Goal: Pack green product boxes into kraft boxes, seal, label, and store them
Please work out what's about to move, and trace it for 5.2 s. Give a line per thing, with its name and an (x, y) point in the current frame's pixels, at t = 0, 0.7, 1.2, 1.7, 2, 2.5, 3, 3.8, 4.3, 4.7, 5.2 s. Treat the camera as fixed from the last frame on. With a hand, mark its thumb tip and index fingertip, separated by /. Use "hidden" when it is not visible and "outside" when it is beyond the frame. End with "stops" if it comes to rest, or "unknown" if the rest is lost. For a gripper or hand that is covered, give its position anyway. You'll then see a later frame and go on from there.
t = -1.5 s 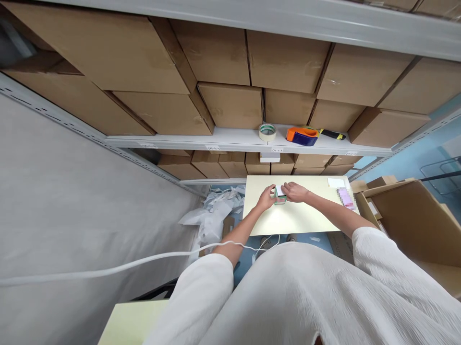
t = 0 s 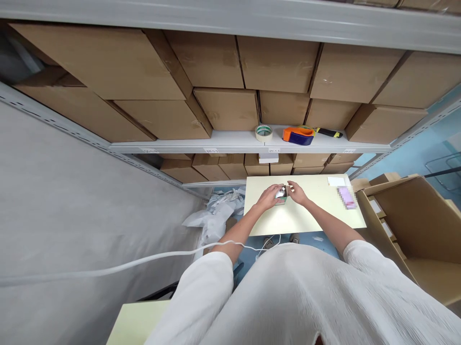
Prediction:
green and white product box: (281, 195) (279, 197) (280, 196) (278, 197) (278, 197) (277, 198) (279, 199) (274, 191) (275, 190) (274, 190) (274, 181)
white bottle with silver lid: (282, 192) (282, 192) (282, 192) (278, 192) (278, 193) (277, 191) (279, 189) (286, 173) (287, 177) (288, 183) (287, 187)
left hand: (278, 200)/(284, 189) (277, 201)/(276, 194) (277, 199)/(277, 187) (277, 200)/(275, 186) (278, 201)/(276, 186) (278, 201)/(276, 187) (277, 201)/(275, 184) (272, 193)/(270, 177) (276, 192)/(272, 177) (269, 191)/(271, 177) (291, 193)/(286, 184)
right hand: (290, 189)/(286, 182) (287, 190)/(282, 185) (289, 190)/(284, 186) (282, 192)/(281, 192) (280, 195)/(281, 189) (279, 196)/(280, 187) (280, 190)/(282, 184) (291, 172)/(297, 162) (294, 171)/(301, 163) (293, 175)/(301, 167) (292, 171)/(295, 170)

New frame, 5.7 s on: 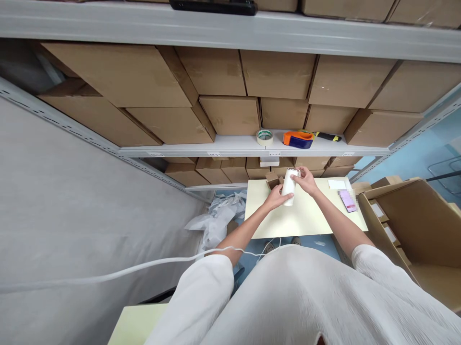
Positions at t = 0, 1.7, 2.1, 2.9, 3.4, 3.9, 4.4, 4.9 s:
green and white product box: (274, 182) (274, 182) (274, 182) (274, 182) (274, 182) (274, 182) (274, 182) (274, 192)
white bottle with silver lid: (289, 187) (293, 180) (292, 179) (293, 182) (291, 193) (290, 200) (289, 195) (279, 174)
left hand: (293, 193)/(288, 186) (294, 189)/(289, 180) (293, 177)/(292, 179) (299, 190)/(292, 178) (294, 203)/(291, 186) (291, 209)/(290, 195) (284, 203)/(286, 193) (267, 186)/(266, 181)
right hand: (290, 175)/(295, 170) (293, 176)/(294, 174) (295, 174)/(296, 176) (296, 184)/(297, 169) (297, 201)/(289, 178) (296, 205)/(288, 193) (291, 199)/(291, 186) (280, 178)/(285, 166)

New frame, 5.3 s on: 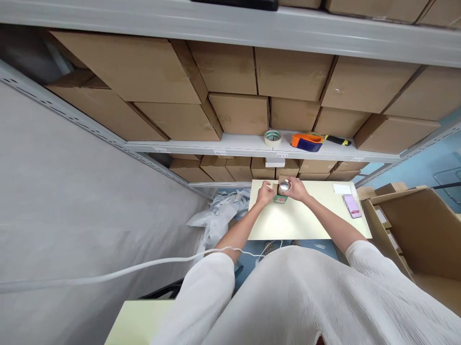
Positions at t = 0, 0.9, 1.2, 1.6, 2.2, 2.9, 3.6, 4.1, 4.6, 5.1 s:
green and white product box: (281, 196) (282, 197) (283, 197) (283, 196) (284, 197) (282, 197) (279, 195) (261, 186) (259, 183) (259, 182)
left hand: (272, 193)/(271, 185) (274, 197)/(272, 191) (275, 195)/(275, 190) (279, 194)/(277, 189) (280, 194)/(279, 188) (279, 198)/(279, 189) (274, 200)/(277, 190) (257, 194)/(260, 183) (254, 192)/(256, 181) (255, 189)/(259, 181)
right hand: (282, 192)/(285, 181) (280, 197)/(286, 191) (291, 188)/(292, 185) (289, 192)/(290, 188) (289, 192)/(288, 190) (287, 197)/(286, 192) (283, 198)/(282, 192) (265, 188)/(264, 183) (261, 187)/(261, 180) (275, 175)/(274, 169)

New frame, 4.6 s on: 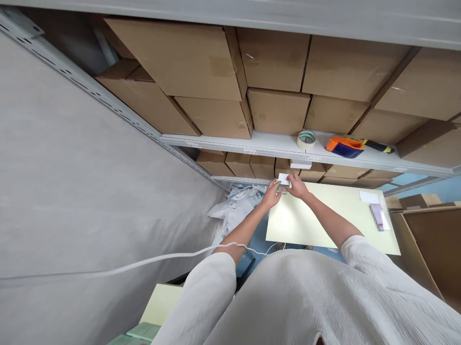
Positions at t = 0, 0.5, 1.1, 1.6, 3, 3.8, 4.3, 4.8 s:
orange and blue tape dispenser: (346, 147) (346, 147) (343, 146) (354, 173) (372, 219) (374, 223) stops
left hand: (279, 193)/(281, 182) (282, 191)/(287, 182) (311, 197)/(317, 192) (319, 205)/(326, 202) (338, 228)/(342, 223) (311, 281)/(313, 271) outside outside
right hand: (287, 188)/(286, 181) (307, 179)/(305, 172) (351, 155)/(348, 146) (357, 186)/(356, 178) (366, 224)/(367, 223) (330, 248)/(328, 248) (296, 335)/(296, 333) outside

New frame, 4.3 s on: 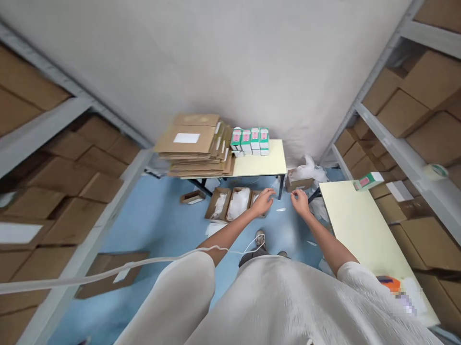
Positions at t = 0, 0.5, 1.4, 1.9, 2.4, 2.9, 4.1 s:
kraft box with white label: (187, 135) (187, 135) (191, 140) (187, 134) (217, 135) (287, 167) (357, 214)
left hand: (271, 199)/(277, 195) (223, 194)/(229, 188) (175, 158)/(181, 151) (170, 149)/(180, 142) (197, 146)/(209, 141) (274, 178)/(285, 178) (337, 213)/(347, 219)
right hand: (292, 195)/(291, 196) (243, 182)/(241, 183) (193, 158)/(189, 150) (185, 147)/(181, 141) (215, 148)/(211, 140) (288, 188)/(286, 178) (347, 226)/(348, 224)

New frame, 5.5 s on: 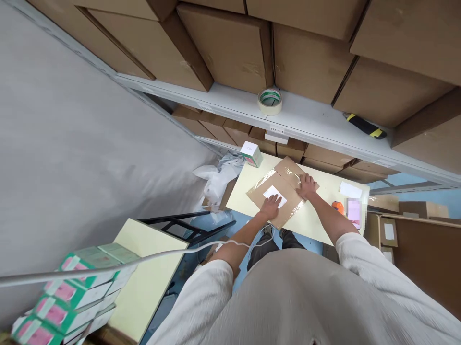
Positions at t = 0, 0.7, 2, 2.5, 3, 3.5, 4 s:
kraft box with white label: (281, 191) (288, 197) (288, 193) (293, 190) (293, 194) (295, 196) (292, 198)
left hand: (277, 209)/(282, 198) (270, 213)/(278, 204) (266, 185)/(259, 172) (260, 174)/(263, 173) (265, 185)/(270, 176) (273, 191)/(276, 191) (278, 182)/(277, 173)
right hand: (297, 189)/(301, 176) (298, 207)/(312, 205) (312, 194)/(324, 191) unknown

